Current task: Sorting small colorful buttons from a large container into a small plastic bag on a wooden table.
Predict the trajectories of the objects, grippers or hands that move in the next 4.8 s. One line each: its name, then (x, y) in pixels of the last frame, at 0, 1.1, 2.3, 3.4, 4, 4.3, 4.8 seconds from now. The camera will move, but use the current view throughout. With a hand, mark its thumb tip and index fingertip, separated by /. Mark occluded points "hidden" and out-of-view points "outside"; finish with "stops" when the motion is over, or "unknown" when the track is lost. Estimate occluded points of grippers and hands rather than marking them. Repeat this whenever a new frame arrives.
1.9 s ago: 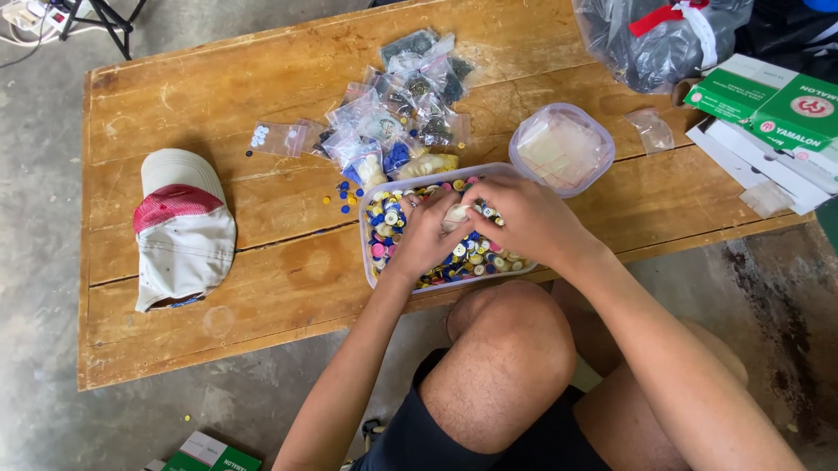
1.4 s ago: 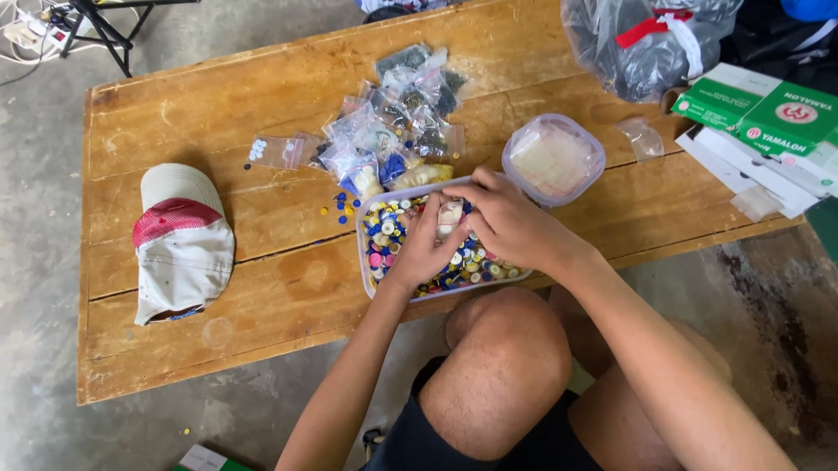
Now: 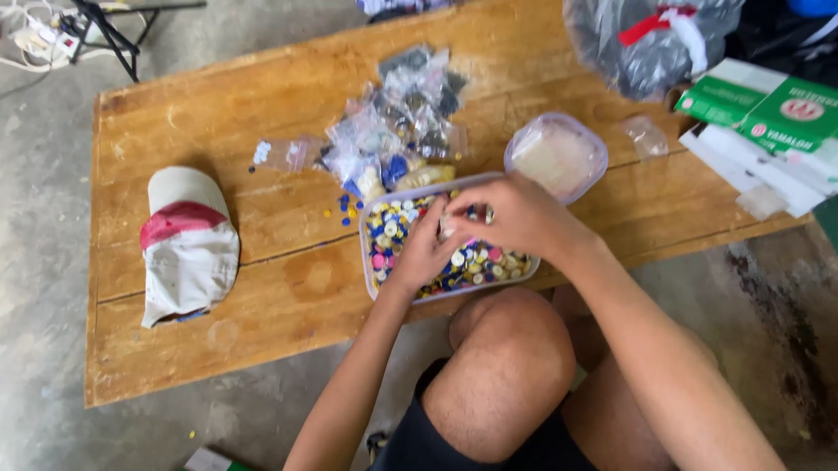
small plastic bag of cream buttons: (448, 225) (445, 215) (533, 150) (444, 160) stops
small clear zip bag: hidden hidden hidden hidden (459, 219) (446, 213) (444, 235)
left hand: (475, 227)/(461, 216) (466, 223)/(461, 216) (451, 208)/(456, 192) (452, 191)/(452, 176) (461, 215)/(446, 172) (447, 206)/(436, 211) (446, 207)/(458, 202)
right hand: (449, 217)/(450, 214) (452, 213)/(456, 211) (546, 154)/(547, 135) (526, 184)/(533, 182) (473, 205)/(467, 207) (464, 217)/(462, 196) (453, 219)/(446, 214)

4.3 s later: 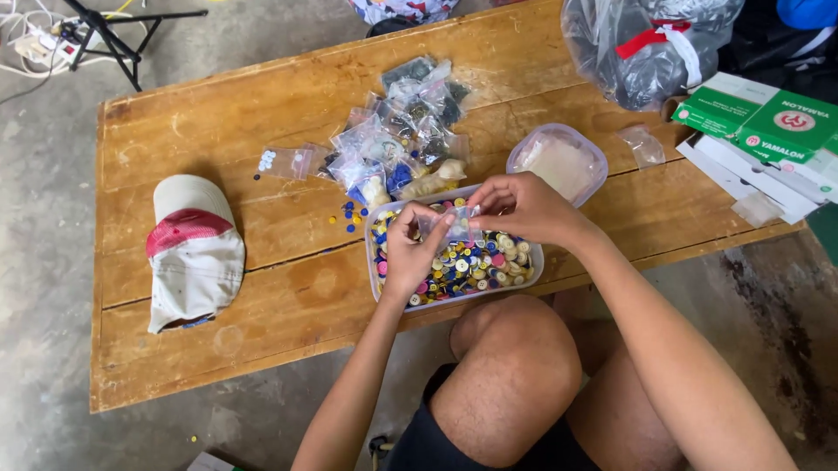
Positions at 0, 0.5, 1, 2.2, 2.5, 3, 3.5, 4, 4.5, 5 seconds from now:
small clear zip bag: (453, 224) (451, 246) (450, 240) (446, 231) (433, 223) (425, 227) (403, 210) (436, 237) (413, 225) (408, 224)
pink button: hidden hidden hidden hidden hidden hidden hidden (471, 233) (438, 219) (427, 221)
left hand: (453, 217)/(443, 221) (453, 218)/(464, 214) (439, 226)/(462, 211) (445, 214)/(451, 208) (438, 217)/(451, 206) (440, 227)/(445, 200) (422, 217)/(405, 178) (429, 250)/(443, 226) (427, 223)/(432, 207) (429, 220)/(429, 211)
right hand: (471, 228)/(469, 208) (460, 230)/(453, 226) (468, 212)/(454, 203) (455, 236)/(446, 207) (442, 237)/(441, 213) (448, 227)/(427, 214) (466, 227)/(462, 221) (476, 234)/(474, 232) (444, 227)/(442, 222) (438, 220)/(442, 207)

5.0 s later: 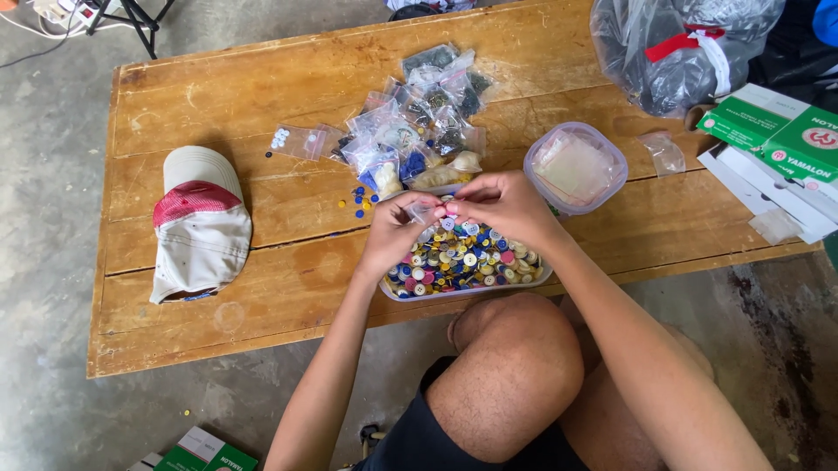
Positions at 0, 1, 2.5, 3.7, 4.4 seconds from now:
small clear zip bag: (420, 212) (415, 200) (439, 236) (424, 219) (430, 225)
left hand: (442, 210)/(443, 201) (434, 202)/(431, 177) (455, 250)/(463, 222) (441, 234)/(436, 195) (454, 244)/(443, 199)
right hand: (452, 210)/(457, 197) (470, 199)/(464, 198) (470, 211)/(466, 207) (448, 239)/(453, 230) (461, 238)/(464, 232)

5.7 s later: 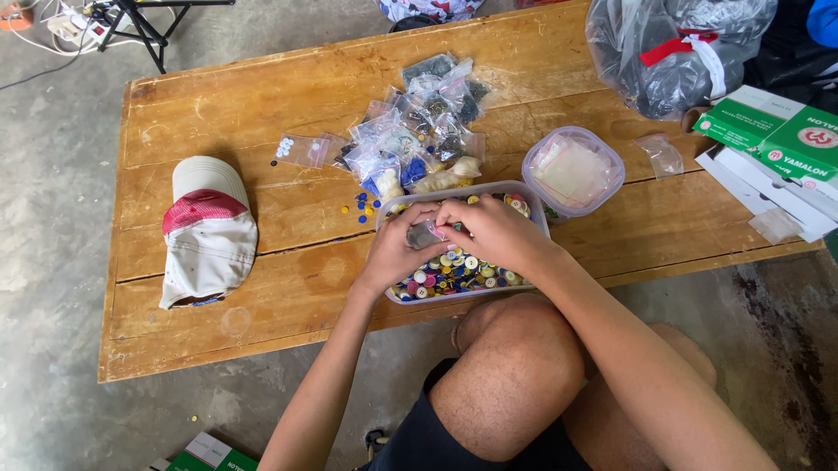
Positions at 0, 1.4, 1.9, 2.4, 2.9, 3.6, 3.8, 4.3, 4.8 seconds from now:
small clear zip bag: (426, 234) (402, 262) (418, 260) (449, 234) (443, 235) (445, 226) (448, 229) (451, 230) (448, 238)
few pink buttons: hidden hidden hidden (485, 215) (476, 224) (471, 203) (464, 216) (469, 215) (466, 228)
left hand: (452, 247)/(446, 207) (400, 275)/(402, 260) (407, 274)/(421, 266) (461, 231)/(470, 223) (469, 227)/(475, 218) (466, 226)/(460, 209) (464, 230)/(469, 205) (466, 226)/(471, 220) (479, 250)/(474, 214)
right hand: (449, 231)/(448, 224) (508, 217)/(506, 209) (489, 212)/(490, 202) (492, 218)/(481, 212) (483, 227)/(471, 217) (478, 205)/(466, 193) (468, 219)/(457, 211) (470, 216)/(463, 211) (469, 228)/(455, 222)

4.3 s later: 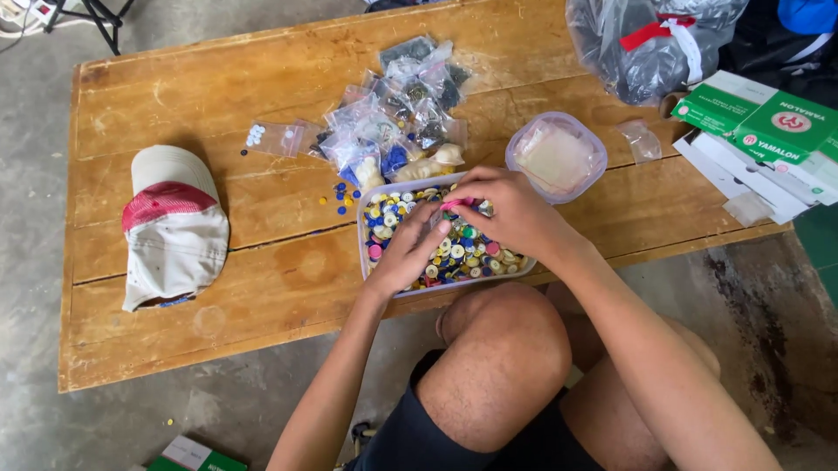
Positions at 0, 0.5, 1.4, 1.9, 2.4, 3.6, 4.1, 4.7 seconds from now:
small clear zip bag: (435, 220) (432, 228) (416, 206) (388, 224) (385, 243) (391, 245) (394, 267) (394, 263)
left hand: (451, 216)/(455, 209) (464, 240)/(458, 203) (418, 200)/(428, 184) (409, 237)/(410, 218) (376, 268)/(385, 244) (392, 266)/(402, 248) (394, 280)/(395, 269) (391, 280)/(398, 269)
right hand: (455, 205)/(448, 201) (455, 218)/(440, 212) (468, 211)/(465, 208) (494, 244)/(508, 253) (437, 234)/(431, 230) (453, 210)/(450, 210) (451, 217)/(450, 211) (439, 214)/(430, 219)

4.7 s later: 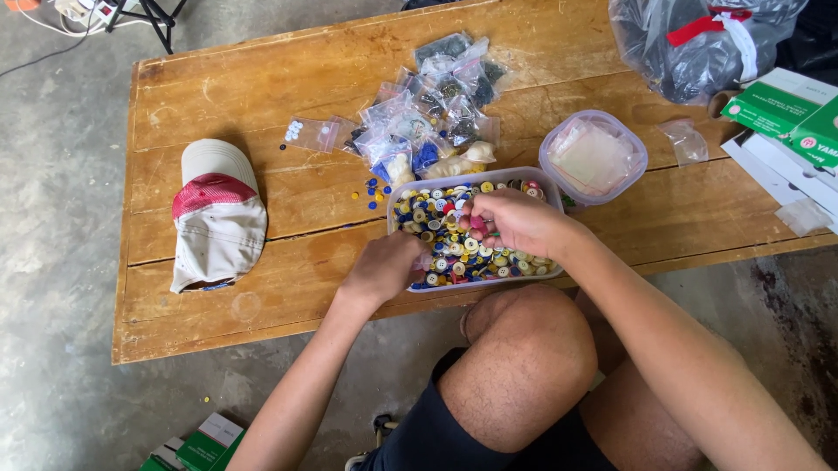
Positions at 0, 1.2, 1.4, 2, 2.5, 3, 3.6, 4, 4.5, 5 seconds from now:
small clear zip bag: (422, 260) (430, 238) (428, 230) (428, 218) (415, 212) (424, 218) (444, 217) (450, 227) stops
handful of pink buttons: (478, 225) hidden hidden (463, 235) (465, 205) (462, 216) (490, 196) (480, 212) (471, 215) (465, 213)
left hand: (418, 277)/(426, 266) (439, 240)/(450, 229) (442, 230)/(451, 219) (458, 215)/(462, 203) (451, 207)/(450, 194) (464, 221)/(455, 202) (473, 229)/(466, 200) (487, 247)/(478, 204) (482, 243)/(470, 204) (485, 237)/(472, 197)
right hand: (468, 214)/(459, 218) (468, 275)/(456, 274) (469, 278)/(452, 274) (467, 231)/(458, 228) (480, 205)/(477, 203) (461, 197)/(452, 210) (491, 190)/(481, 190) (485, 222)/(464, 214) (474, 226)/(454, 202) (480, 216)/(455, 191)

